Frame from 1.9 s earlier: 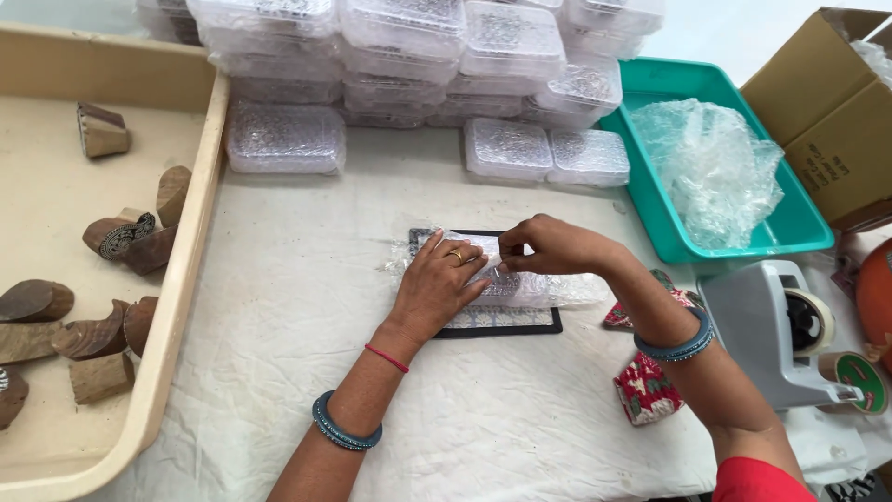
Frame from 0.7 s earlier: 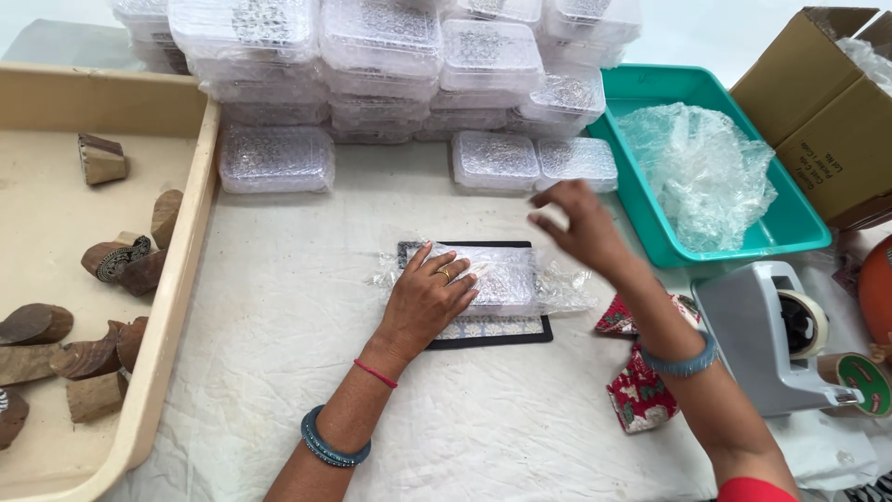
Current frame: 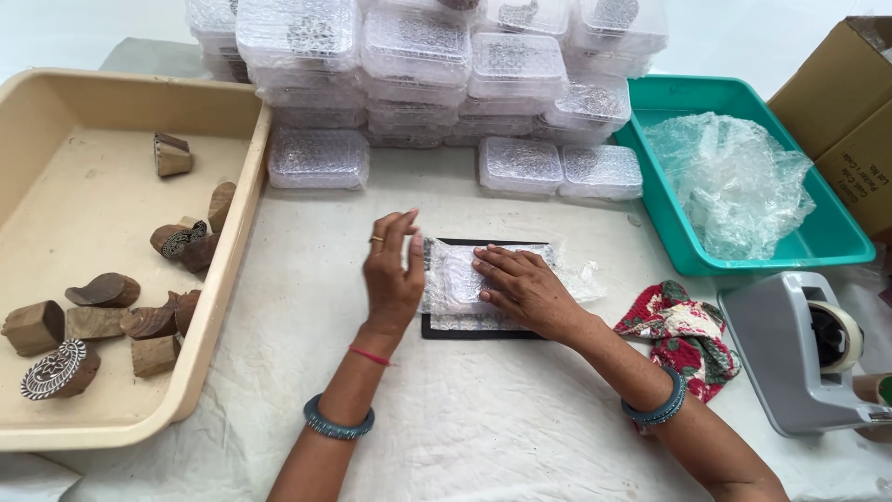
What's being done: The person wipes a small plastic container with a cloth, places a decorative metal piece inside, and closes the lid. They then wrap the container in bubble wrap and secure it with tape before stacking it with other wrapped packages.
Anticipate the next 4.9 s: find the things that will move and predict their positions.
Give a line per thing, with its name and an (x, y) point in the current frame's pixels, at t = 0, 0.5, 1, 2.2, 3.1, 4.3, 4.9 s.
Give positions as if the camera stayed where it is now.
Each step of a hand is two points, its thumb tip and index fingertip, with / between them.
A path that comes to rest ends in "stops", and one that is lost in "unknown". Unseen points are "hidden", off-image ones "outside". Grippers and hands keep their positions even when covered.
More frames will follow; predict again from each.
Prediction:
left hand: (424, 241)/(420, 215) (398, 275)/(372, 230) (427, 295)/(416, 265) (432, 270)/(422, 252) (450, 253)/(424, 206) (478, 291)/(483, 262) (497, 305)/(490, 278)
right hand: (484, 297)/(476, 264) (468, 263)/(464, 237) (439, 253)/(443, 251) (456, 294)/(454, 262) (472, 264)/(471, 245) (485, 306)/(481, 276) (555, 290)/(545, 271)

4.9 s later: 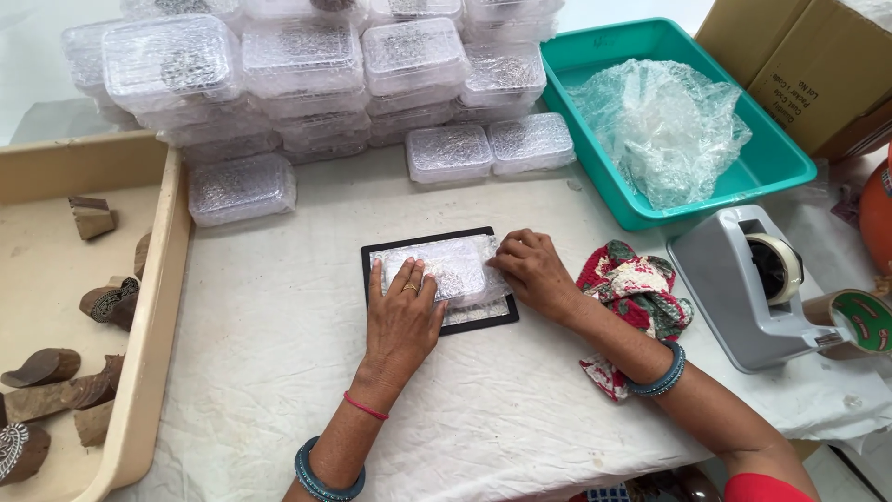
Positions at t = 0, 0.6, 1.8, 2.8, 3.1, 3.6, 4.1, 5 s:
left hand: (443, 304)/(431, 278) (443, 304)/(436, 277) (445, 303)/(435, 277) (446, 303)/(435, 276) (448, 304)/(436, 278) (447, 306)/(435, 278) (447, 306)/(435, 279) (466, 311)/(445, 278)
right hand: (500, 276)/(487, 259) (482, 254)/(483, 235) (488, 261)/(492, 244) (492, 258)/(492, 236) (489, 252)/(490, 237) (503, 264)/(493, 246) (489, 270)/(480, 236) (465, 263)/(454, 245)

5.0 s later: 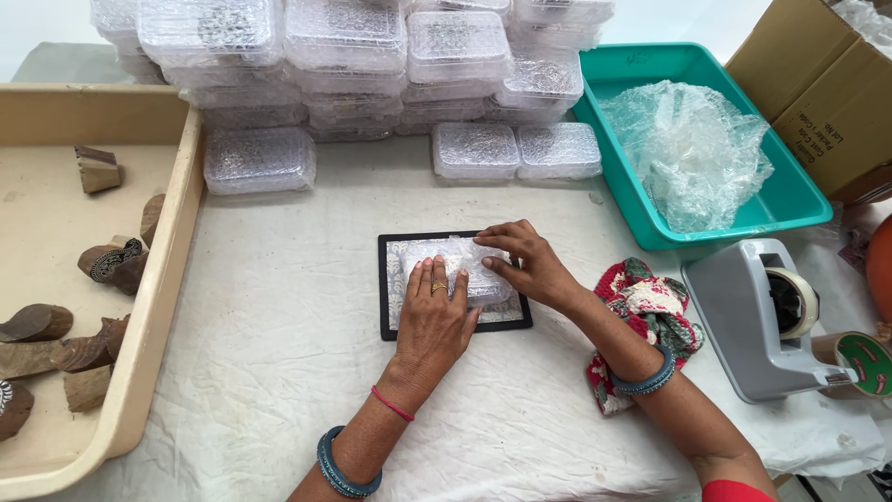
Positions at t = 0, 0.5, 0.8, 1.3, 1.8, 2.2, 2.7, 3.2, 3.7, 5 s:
right hand: (485, 261)/(475, 241) (478, 261)/(478, 255) (462, 259)/(453, 223) (480, 202)/(471, 183) (477, 291)/(469, 250) (523, 261)/(504, 226) (498, 286)/(488, 247) (471, 290)/(459, 253) (500, 251)/(488, 216) (810, 345)/(799, 350)

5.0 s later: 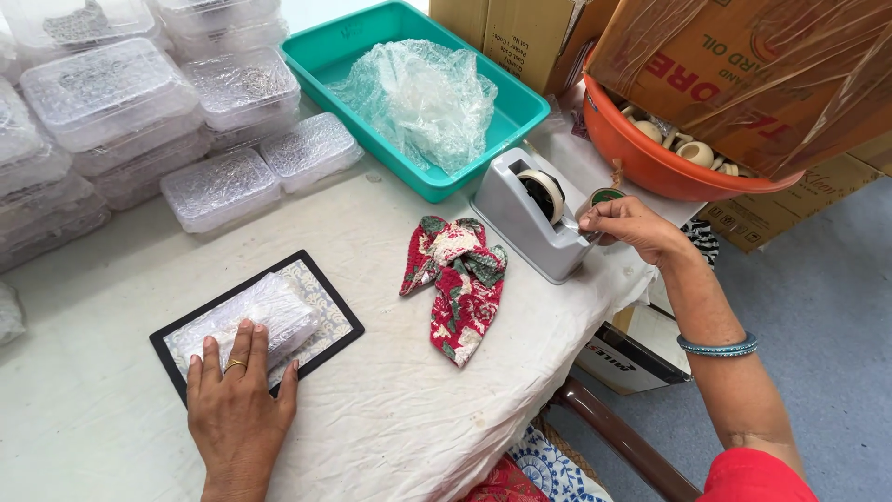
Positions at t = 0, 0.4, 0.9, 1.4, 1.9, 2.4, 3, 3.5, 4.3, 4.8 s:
bubble-wrapped plastic container: (251, 332) (254, 327) (255, 326) (253, 332) (251, 337) (262, 331) (268, 331) (265, 328) stops
strip of clear tape: (580, 227) (609, 218) (601, 243) (551, 241) (228, 331) (238, 331) (257, 321) (264, 315) hidden hidden
left hand: (294, 367)/(259, 332) (296, 367)/(261, 330) (297, 368)/(262, 332) (298, 363)/(253, 322) (303, 371)/(253, 330) (309, 365)/(270, 330) (309, 368)/(268, 329) (307, 368)/(271, 330) (307, 366)/(272, 325) (185, 351)/(160, 338)
right hand: (584, 221)/(582, 227) (634, 218)/(627, 222) (610, 250)/(619, 261) (552, 240)/(564, 237) (231, 342)/(258, 331) (239, 331)/(266, 313) (256, 321)/(268, 303) (265, 310)/(274, 289) (274, 309)/(258, 246) (307, 278)/(319, 259)

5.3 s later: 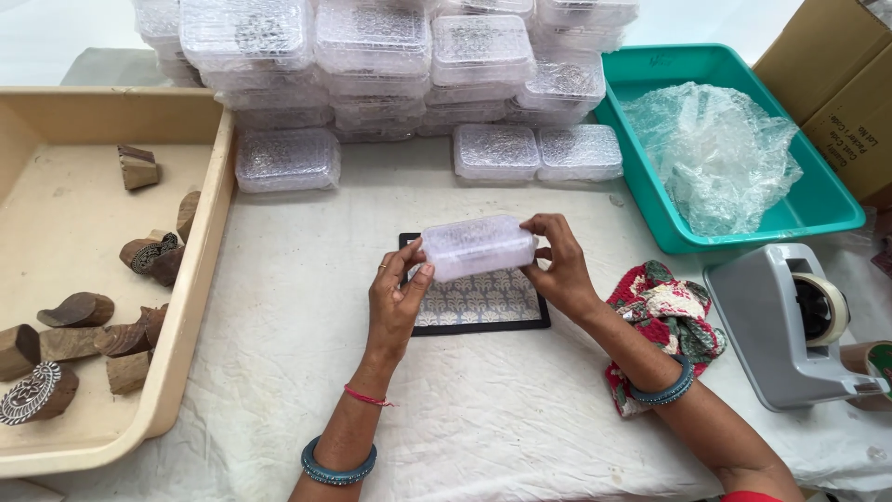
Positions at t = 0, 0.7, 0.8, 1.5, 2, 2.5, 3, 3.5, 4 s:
bubble-wrapped plastic container: (477, 247) (476, 265) (474, 269) (473, 268) (523, 2) outside outside stops
left hand: (429, 268)/(419, 239) (459, 299)/(422, 245) (458, 298)/(422, 244) (419, 268)/(409, 245) (424, 276)/(412, 255) (423, 283)/(416, 260) (425, 286)/(419, 264) (423, 286)/(419, 260) (425, 292)/(421, 269)
right hand: (517, 266)/(520, 231) (502, 304)/(496, 231) (500, 305)/(496, 232) (502, 293)/(483, 224) (536, 59)/outside (507, 19)/outside (499, 35)/outside (541, 123)/(541, 85) (553, 227)/(543, 195)

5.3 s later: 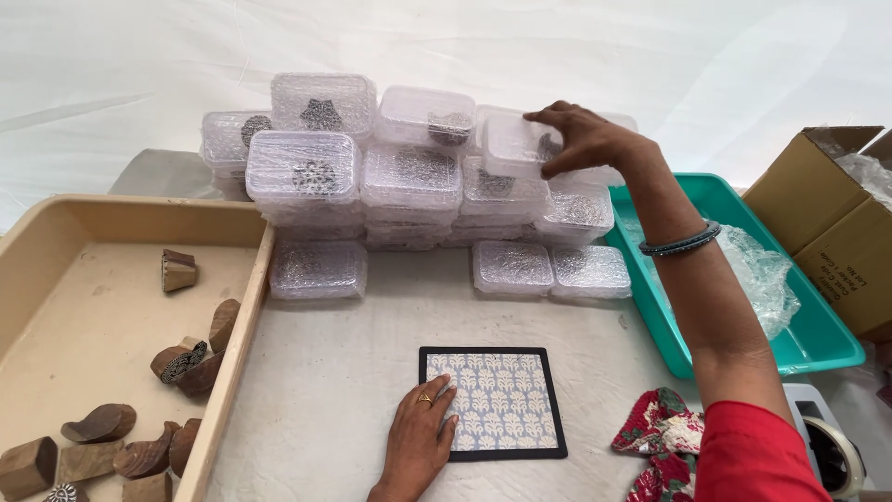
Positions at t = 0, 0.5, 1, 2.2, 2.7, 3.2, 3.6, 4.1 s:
bubble-wrapped plastic container: (525, 146) (516, 168) (512, 163) (516, 163) (516, 163) (515, 164) (524, 151) (519, 126)
right hand: (548, 177)/(530, 110) (543, 201)/(514, 140) (535, 198)/(512, 138) (544, 206)/(556, 140) (534, 242)/(542, 204) (521, 204)/(534, 126) (542, 193)/(529, 116) (532, 168)/(527, 95)

